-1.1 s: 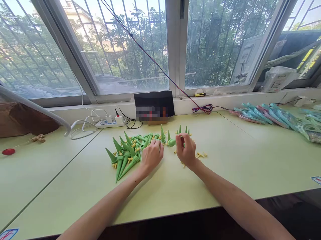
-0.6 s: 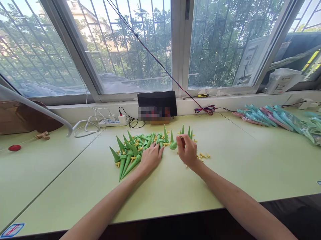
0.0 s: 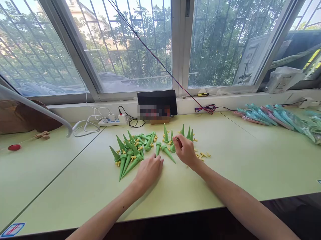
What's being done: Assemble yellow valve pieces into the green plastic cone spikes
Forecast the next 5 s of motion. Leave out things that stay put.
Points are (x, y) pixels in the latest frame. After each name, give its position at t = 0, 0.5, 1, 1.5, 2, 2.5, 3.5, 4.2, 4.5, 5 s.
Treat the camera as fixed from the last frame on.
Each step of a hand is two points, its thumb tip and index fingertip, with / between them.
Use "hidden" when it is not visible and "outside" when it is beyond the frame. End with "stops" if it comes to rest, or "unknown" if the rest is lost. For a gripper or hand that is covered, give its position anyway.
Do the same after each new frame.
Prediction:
green plastic cone spike: (157, 150) (156, 156) stops
green plastic cone spike: (174, 147) (169, 157) stops
green plastic cone spike: (152, 139) (152, 139) (152, 137) (157, 130) (166, 134) stops
left hand: (162, 159)/(159, 165) (156, 154)/(156, 154) (151, 139)/(152, 142) (160, 127)/(159, 132) (167, 125)/(166, 136) (158, 128)/(155, 128) (156, 129)/(147, 133) (157, 131)/(151, 133) (151, 126)/(144, 130) (158, 130)/(150, 134)
right hand: (174, 139)/(175, 143) (168, 145)/(171, 152) (168, 145)/(172, 152) (167, 146)/(172, 153) stops

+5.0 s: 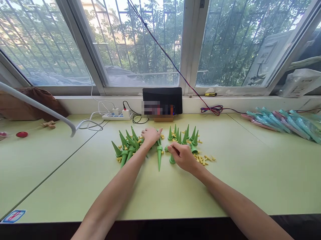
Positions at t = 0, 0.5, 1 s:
green plastic cone spike: (160, 156) (160, 156) (154, 160)
left hand: (161, 128)/(153, 131) (164, 133)/(159, 130) (164, 138)/(161, 135)

